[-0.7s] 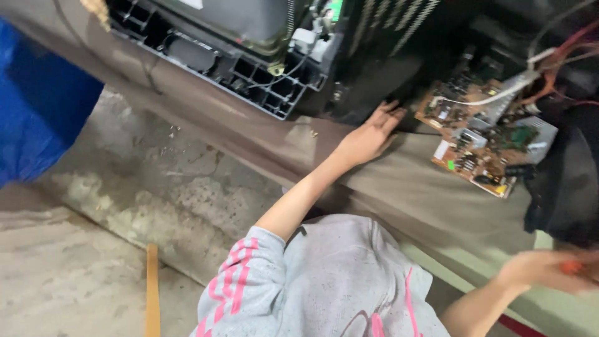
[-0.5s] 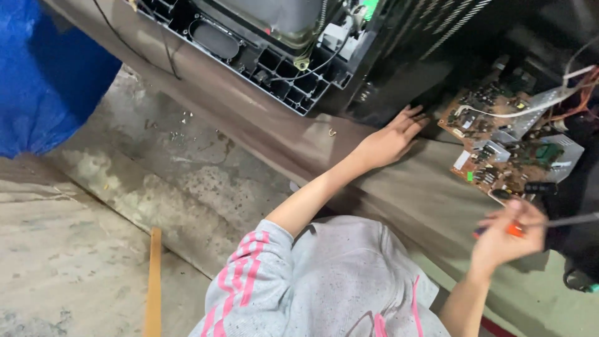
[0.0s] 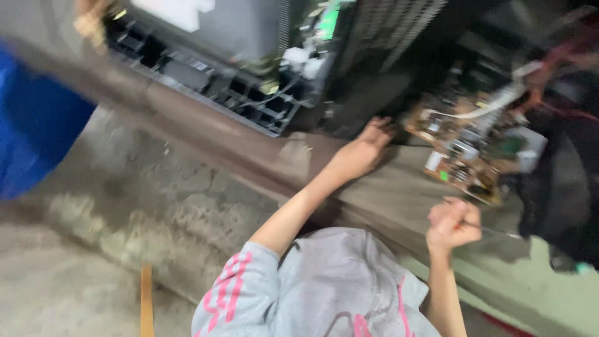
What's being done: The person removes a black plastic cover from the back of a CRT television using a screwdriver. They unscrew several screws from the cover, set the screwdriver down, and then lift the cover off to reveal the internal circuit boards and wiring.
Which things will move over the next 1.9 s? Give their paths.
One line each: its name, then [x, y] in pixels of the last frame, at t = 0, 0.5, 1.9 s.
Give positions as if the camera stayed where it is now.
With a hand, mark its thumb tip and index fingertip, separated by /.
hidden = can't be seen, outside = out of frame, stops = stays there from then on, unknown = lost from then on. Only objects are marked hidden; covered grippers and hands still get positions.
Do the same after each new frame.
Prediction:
orange-handled screwdriver: [473, 227] [479, 191] [477, 187]
white ribbon cable: [475, 111] [475, 111] [455, 136]
left hand: [389, 146]/[395, 132] [409, 146]/[416, 133] [481, 145]/[483, 143]
right hand: [459, 204]/[451, 206] [455, 187]/[454, 183] [464, 185]/[460, 184]

